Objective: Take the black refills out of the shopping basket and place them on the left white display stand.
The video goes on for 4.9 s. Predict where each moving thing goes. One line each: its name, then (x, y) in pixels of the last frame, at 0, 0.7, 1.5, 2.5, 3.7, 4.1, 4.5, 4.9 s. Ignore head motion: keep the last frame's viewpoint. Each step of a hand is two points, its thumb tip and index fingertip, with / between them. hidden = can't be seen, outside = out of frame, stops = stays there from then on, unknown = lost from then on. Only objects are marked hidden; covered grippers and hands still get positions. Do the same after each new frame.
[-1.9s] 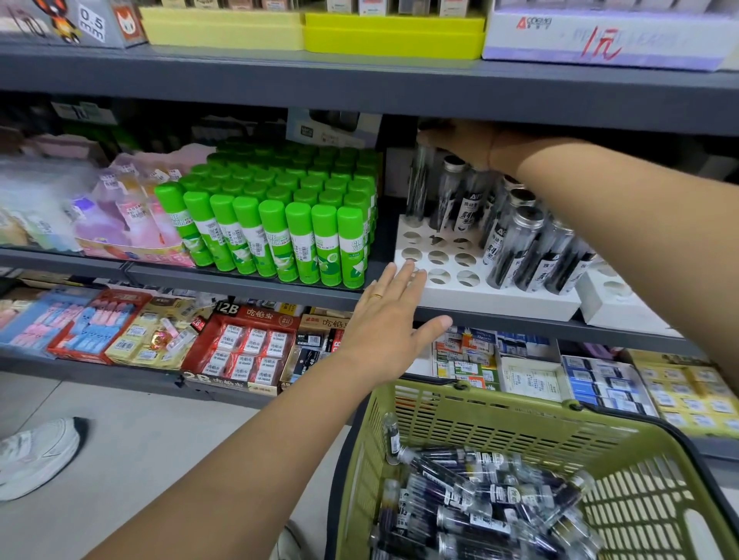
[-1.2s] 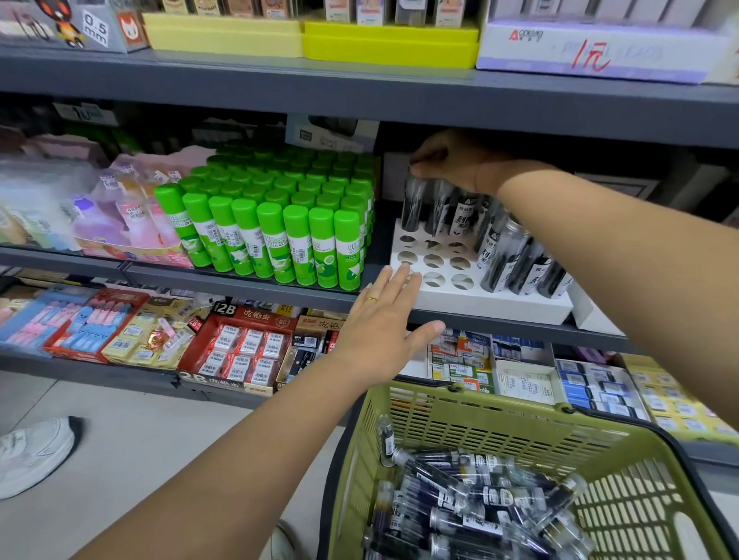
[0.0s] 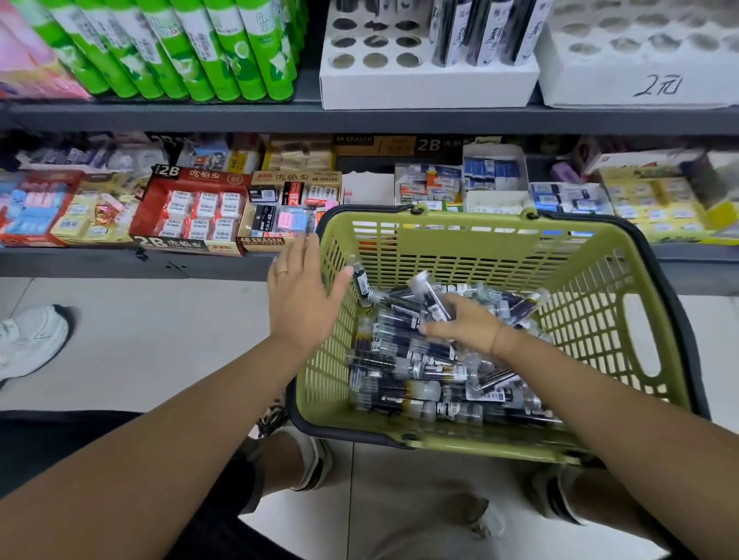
silver-capped tube of black refills: hidden hidden hidden (383, 299) outside outside outside outside
silver-capped tube of black refills: hidden hidden (401, 295) (344, 262) (355, 68) (335, 77) (338, 79) (334, 105)
silver-capped tube of black refills: hidden (349, 288) (373, 295) hidden hidden hidden hidden hidden
silver-capped tube of black refills: (431, 298) (327, 282) (354, 303) (325, 282) (322, 81) (302, 77) (306, 81) (299, 76)
left hand: (346, 262)/(310, 227) (374, 257)/(344, 248) (404, 261)/(381, 261) (364, 251)/(362, 257) (369, 72)/(320, 23) (355, 86)/(306, 34) (357, 99)/(325, 56) (357, 80)/(328, 51)
right hand: (415, 329)/(422, 308) (402, 380)/(401, 348) (407, 262)/(404, 268) (383, 315)/(394, 287) outside outside outside outside

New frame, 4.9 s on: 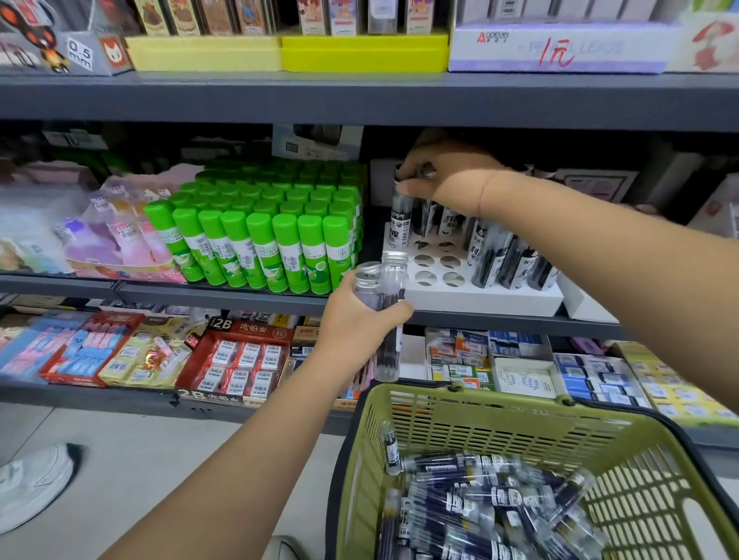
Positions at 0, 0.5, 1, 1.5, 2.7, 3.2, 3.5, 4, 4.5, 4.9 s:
silver-capped tube of black refills: (393, 312) (429, 266) (441, 208) (433, 217) (444, 211) stops
silver-capped tube of black refills: hidden (391, 330) (384, 324) (383, 329) (458, 216) (454, 202) (451, 212) (451, 217) (448, 232) (448, 232)
silver-capped tube of black refills: (368, 294) (369, 308) (373, 303) (370, 302) (382, 295) (375, 293) (375, 292) (372, 290) (387, 276) (428, 216)
left hand: (417, 304)/(391, 274) (410, 275)/(397, 269) (416, 293)/(396, 274) (407, 295)/(395, 275) (417, 287)/(408, 269) (412, 288)/(403, 274) (411, 288)/(404, 274) (409, 283)/(404, 272) (428, 277)/(407, 255) (416, 298)/(398, 266)
right hand: (396, 184)/(401, 181) (410, 216)/(408, 213) (435, 168)/(437, 147) (426, 190)/(429, 174) (467, 174)/(462, 155) (454, 162)/(456, 146) (448, 176)/(454, 160) (454, 180)/(459, 177) (376, 279)/(381, 270) (429, 169)/(433, 156)

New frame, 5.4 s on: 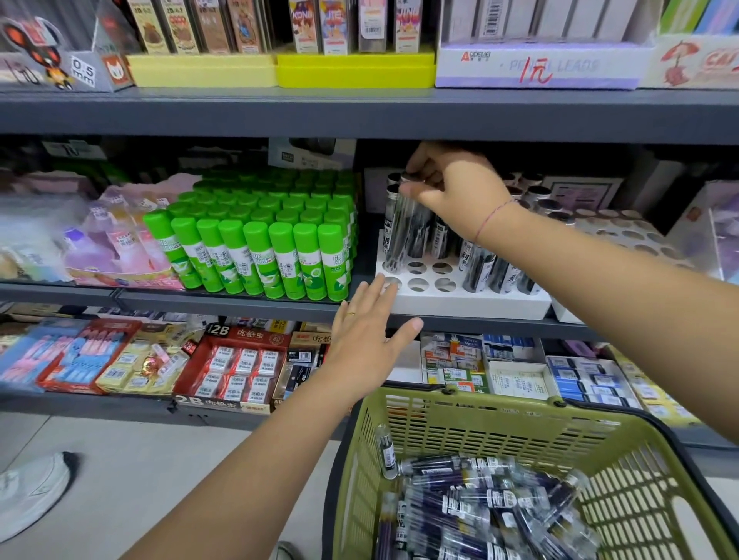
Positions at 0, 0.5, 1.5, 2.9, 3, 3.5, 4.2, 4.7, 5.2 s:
silver-capped tube of black refills: (401, 225) (397, 232) (388, 238) stops
silver-capped tube of black refills: hidden hidden (465, 514) (434, 472) (440, 470) (396, 499) (426, 518) (396, 538) (384, 548)
silver-capped tube of black refills: hidden hidden outside outside outside outside (498, 529) (421, 514) (413, 529)
left hand: (415, 316)/(395, 275) (415, 318)/(397, 278) (368, 455)/(335, 411) (432, 426)/(399, 404) (435, 437)/(423, 430) (419, 437)/(420, 440) (438, 439)/(448, 469) (420, 469)/(407, 463) (417, 472)/(410, 482)
right hand: (400, 183)/(408, 171) (392, 198)/(400, 188) (460, 541)/(458, 503) (459, 501)/(434, 486) (468, 496)/(441, 487) outside (511, 510)/(481, 496) (474, 524)/(478, 525) outside/(476, 543)

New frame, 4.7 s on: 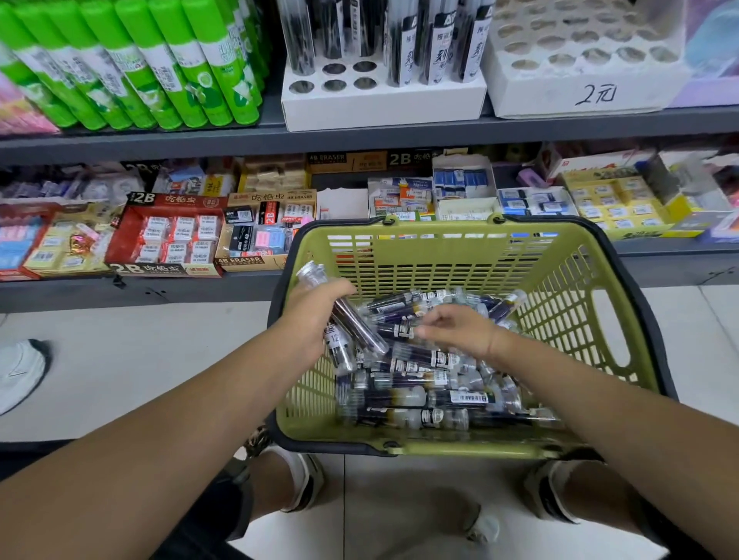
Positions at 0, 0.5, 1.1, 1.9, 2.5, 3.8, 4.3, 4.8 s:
silver-capped tube of black refills: (338, 346) (327, 354) (345, 353) (335, 364) hidden hidden hidden hidden
silver-capped tube of black refills: (345, 309) (338, 322) (364, 337) (353, 338) (413, 176) (427, 101) (427, 88) (418, 114)
clear-capped tube of dark refills: hidden (410, 362) (393, 320) (370, 318) (438, 146) (441, 84) (440, 74) (433, 95)
clear-capped tube of dark refills: hidden hidden (416, 378) (411, 379) (497, 167) outside outside outside
left hand: (357, 289)/(346, 287) (356, 293)/(349, 301) (395, 293)/(377, 291) (389, 297)/(345, 287) (455, 163)/(423, 143) (455, 103)/(426, 88) (453, 108)/(431, 82) (448, 113)/(415, 97)
right hand: (413, 330)/(418, 333) (422, 383)/(423, 354) (399, 326)/(400, 320) (435, 395)/(431, 371) (519, 131)/(509, 115) outside outside outside

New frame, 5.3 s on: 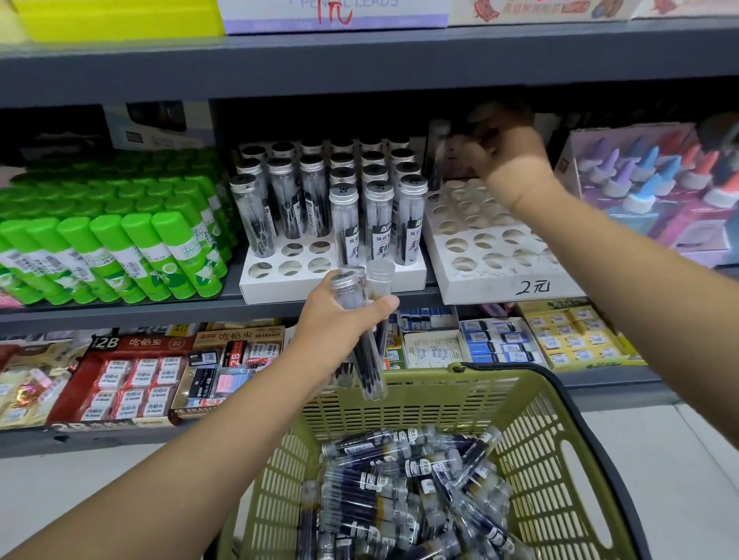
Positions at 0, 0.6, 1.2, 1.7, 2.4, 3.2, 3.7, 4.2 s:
silver-capped tube of black refills: (344, 367) (347, 369) (350, 370) (346, 370) (347, 371) (346, 318) (346, 282) (251, 293)
silver-capped tube of black refills: (361, 337) (375, 325) (362, 333) (359, 332) (359, 333) (365, 318) (369, 314) (304, 195)
clear-capped tube of dark refills: (380, 294) (429, 266) (471, 149) (464, 146) (460, 159) (460, 152) stops
left hand: (397, 298)/(379, 279) (418, 292)/(390, 279) (403, 297)/(376, 283) (398, 296)/(373, 289) (399, 298)/(373, 288) (422, 306)/(368, 265) (407, 312)/(357, 263) (270, 286)/(241, 263)
right hand: (454, 140)/(465, 123) (440, 224)/(442, 229) (479, 104)/(478, 112) (463, 113)/(471, 101) (464, 142)/(466, 124) (365, 303)/(372, 279) (361, 302)/(366, 288) (275, 167)/(272, 130)

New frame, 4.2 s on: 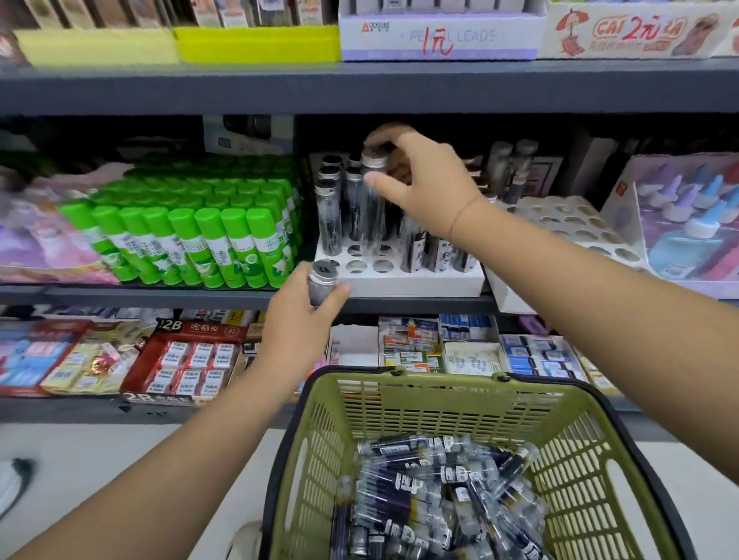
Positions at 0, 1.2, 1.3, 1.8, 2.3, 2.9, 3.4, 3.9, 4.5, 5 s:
silver-capped tube of black refills: (322, 286) (336, 261) (340, 259) (386, 208) (382, 206) (383, 218) (387, 261) stops
silver-capped tube of black refills: (373, 202) (357, 223) stops
labelled tube of dark refills: hidden hidden hidden hidden hidden hidden outside outside (424, 524) (359, 476)
left hand: (346, 280)/(317, 258) (361, 264)/(345, 259) (365, 262)/(346, 257) (373, 318)/(358, 264) (374, 321)/(357, 265) (374, 323)/(357, 267) (339, 444)/(314, 394) (332, 448)/(302, 402) (428, 530)/(416, 465) (371, 484)/(367, 481)
right hand: (366, 174)/(365, 142) (324, 268)/(329, 247) (334, 266)/(339, 249) (378, 171)/(375, 149) (376, 168)/(379, 153) (383, 180)/(387, 186) (433, 501)/(431, 479) outside (433, 497)/(421, 498) outside

